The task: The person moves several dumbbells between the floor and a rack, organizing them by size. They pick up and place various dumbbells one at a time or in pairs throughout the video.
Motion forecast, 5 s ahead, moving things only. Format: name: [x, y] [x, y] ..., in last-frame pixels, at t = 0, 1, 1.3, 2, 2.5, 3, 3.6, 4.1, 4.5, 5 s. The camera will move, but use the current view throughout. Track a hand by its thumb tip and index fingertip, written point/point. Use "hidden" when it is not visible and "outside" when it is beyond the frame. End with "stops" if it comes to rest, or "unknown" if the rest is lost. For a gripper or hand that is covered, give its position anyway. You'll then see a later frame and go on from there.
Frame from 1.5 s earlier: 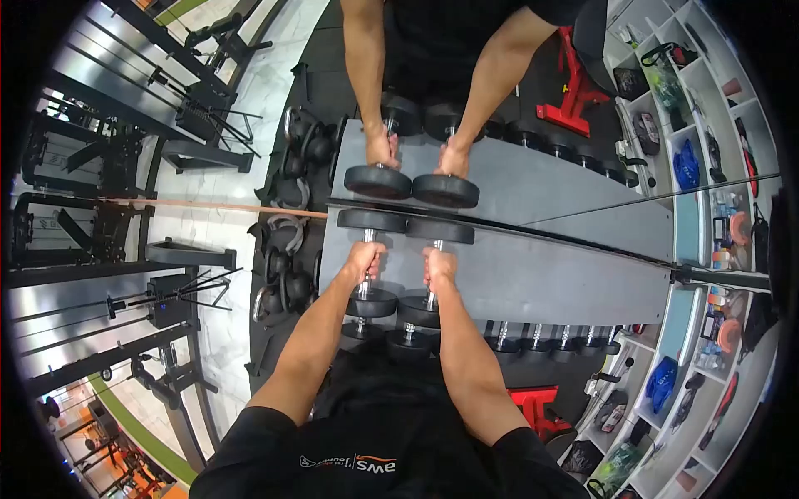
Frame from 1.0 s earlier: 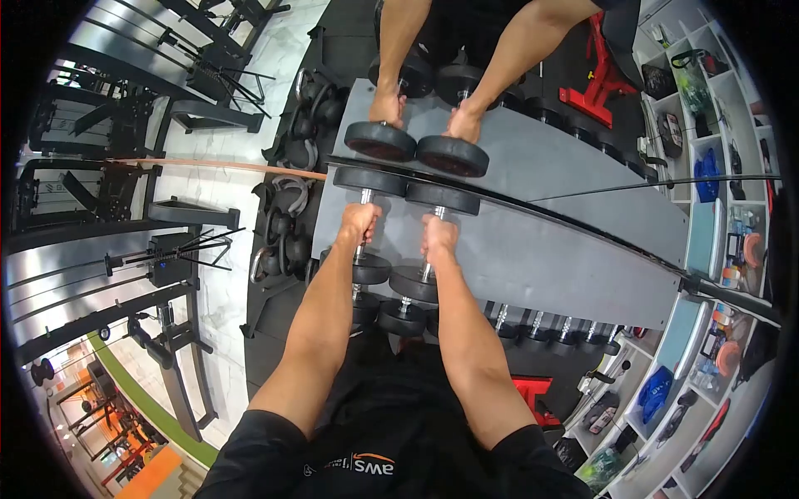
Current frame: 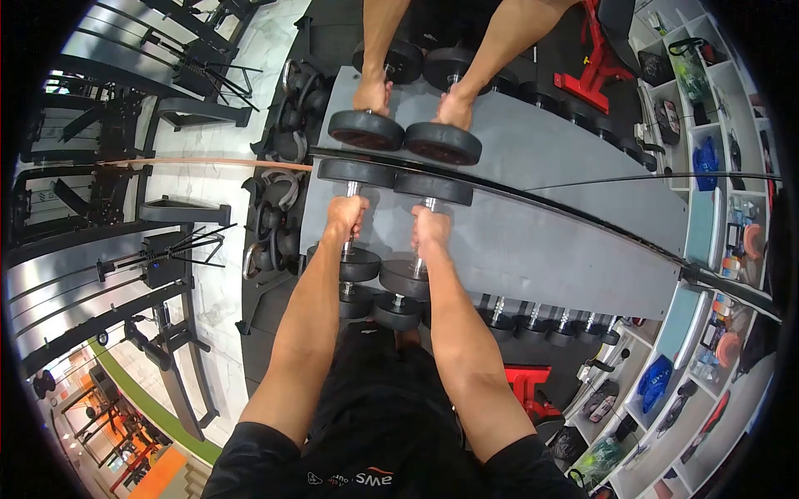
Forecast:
large black dumbbell with chrome handle: [348, 218] [349, 216] [351, 215] [352, 221] [351, 222] [358, 230] [438, 400] [420, 472] [425, 464] [458, 412]
large black dumbbell with chrome handle: [424, 232] [426, 231] [426, 232] [438, 283] [467, 384] [444, 452] [394, 479] [363, 494] [372, 491] [415, 437]
left hand: [366, 204]/[360, 211] [366, 205]/[363, 213] [365, 204]/[362, 213] [365, 204]/[363, 210] [368, 202]/[362, 206] [374, 212]/[363, 213] [445, 390]/[439, 391] [419, 467]/[418, 468] [423, 462]/[423, 461] [455, 409]/[456, 410]
right hand: [414, 208]/[415, 220] [413, 210]/[419, 220] [413, 212]/[420, 222] [434, 260]/[441, 272] [474, 363]/[474, 377] [460, 445]/[453, 453] [411, 477]/[400, 482] [374, 496]/[366, 496] [382, 492]/[375, 493] [421, 434]/[418, 437]

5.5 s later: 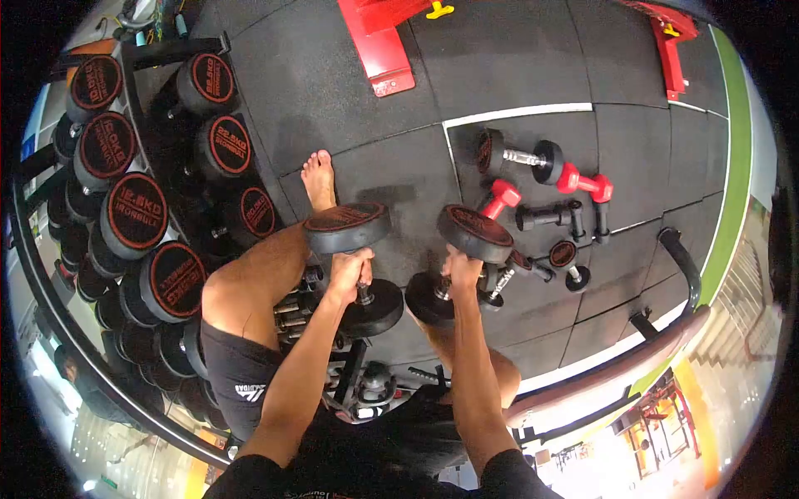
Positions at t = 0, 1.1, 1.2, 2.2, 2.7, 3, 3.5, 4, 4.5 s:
large black dumbbell with chrome handle: [360, 268] [403, 172] [413, 157] [430, 112] [441, 112] [452, 114] stops
large black dumbbell with chrome handle: [456, 266] [439, 221] [443, 221] [442, 220] [437, 222] [435, 219] [445, 230] stops
left hand: [371, 250]/[367, 266] [420, 160]/[413, 172] [433, 146]/[427, 156] [451, 104]/[438, 104] [459, 115]/[441, 108] [436, 158]/[444, 128] [452, 335]/[433, 299] [522, 458]/[509, 430] outside
right hand: [450, 248]/[452, 250] [442, 200]/[448, 196] [446, 198]/[452, 194] [439, 197]/[457, 192] [439, 200]/[450, 193] [434, 204]/[440, 205] [495, 331]/[510, 317] [522, 476]/[533, 465] outside/[568, 493]

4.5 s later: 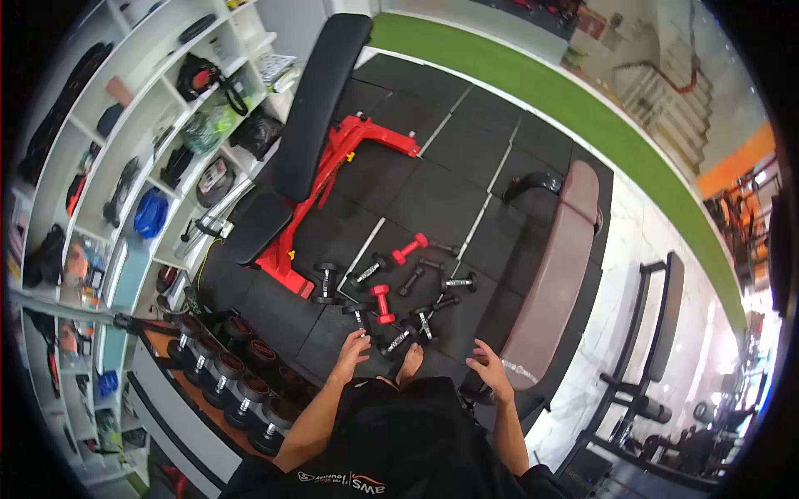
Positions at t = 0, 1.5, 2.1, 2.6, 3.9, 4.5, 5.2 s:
left hand: [366, 338]/[365, 332] [376, 384]/[372, 365] [417, 369]/[407, 347] [412, 344]/[405, 323] [494, 254]/[464, 253] [492, 246]/[455, 249] [538, 197]/[508, 220]
right hand: [468, 362]/[478, 341] [496, 358]/[497, 326] [528, 306]/[521, 277] [533, 298]/[527, 272] [540, 189]/[520, 182] [539, 144]/[515, 153] [523, 93]/[504, 108]

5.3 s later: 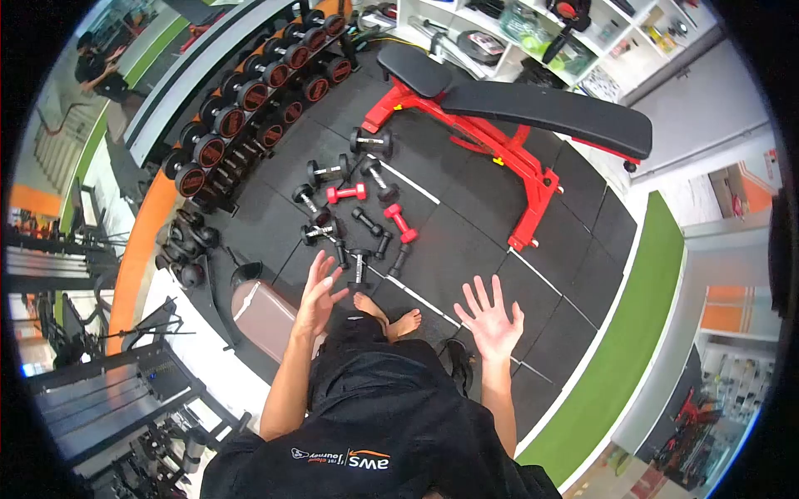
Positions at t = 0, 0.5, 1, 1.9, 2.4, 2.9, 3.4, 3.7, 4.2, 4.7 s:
left hand: [328, 280]/[324, 251] [295, 268]/[294, 244] [275, 262]/[270, 241] [317, 236]/[298, 239] [296, 256]/[291, 257] [294, 266]/[290, 270] [328, 252]/[320, 260] [336, 253]/[325, 258] [341, 250]/[331, 250] [341, 251]/[334, 250]
right hand: [519, 305]/[494, 276] [467, 280]/[440, 257] [427, 230]/[401, 217] [399, 168]/[379, 178] [379, 188]/[364, 198] [365, 181]/[354, 191] [367, 198]/[361, 207] [375, 213]/[374, 221] [369, 236]/[381, 243] [379, 245]/[389, 245]

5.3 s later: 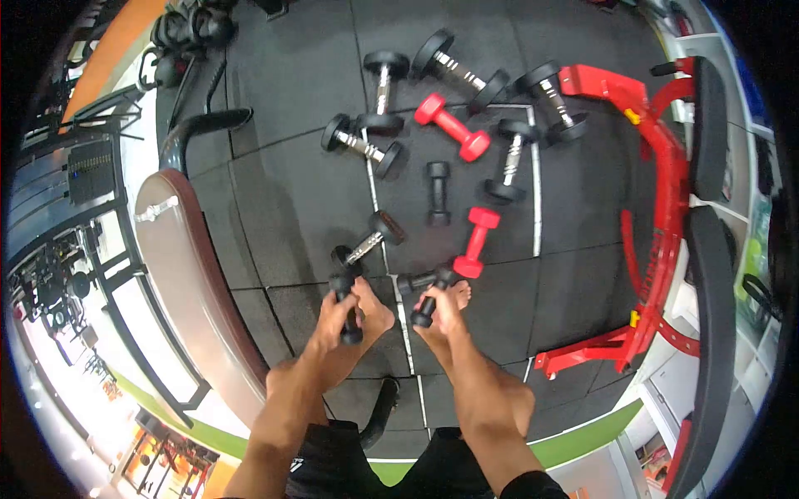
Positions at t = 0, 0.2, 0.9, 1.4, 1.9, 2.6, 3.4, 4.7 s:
small black dumbbell: [346, 309] [358, 387] hidden hidden hidden hidden hidden hidden
small black dumbbell: [432, 298] [448, 358] hidden hidden hidden hidden hidden hidden
left hand: [356, 298]/[355, 296] [383, 368]/[374, 380] unknown
right hand: [425, 290]/[426, 291] [442, 330]/[442, 354] unknown

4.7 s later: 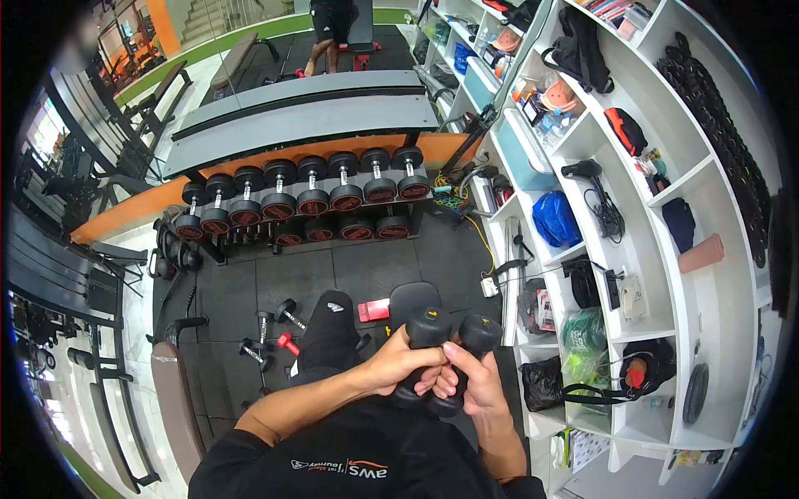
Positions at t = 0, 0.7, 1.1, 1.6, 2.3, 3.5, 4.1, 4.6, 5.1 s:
small black dumbbell: [418, 357] [350, 177] [288, 114] [318, 85] [407, 77] [409, 67] [415, 81] [404, 94] [400, 105]
small black dumbbell: [463, 366] [379, 175] [310, 106] [337, 81] [426, 79] [426, 71] [430, 78] [417, 95] [412, 100]
left hand: [447, 351]/[455, 352] [367, 173]/[368, 179] [300, 105]/[306, 110] [323, 79]/[329, 86] [414, 70]/[419, 78] [416, 59]/[420, 68] [420, 75]/[419, 80] [409, 90]/[406, 93] [404, 101]/[397, 103]
right hand: [450, 345]/[442, 355] [367, 164]/[366, 171] [302, 101]/[299, 109] [333, 78]/[333, 82] [419, 75]/[420, 78] [418, 67]/[420, 69] [423, 74]/[423, 78] [410, 92]/[411, 93] [408, 99]/[409, 98]

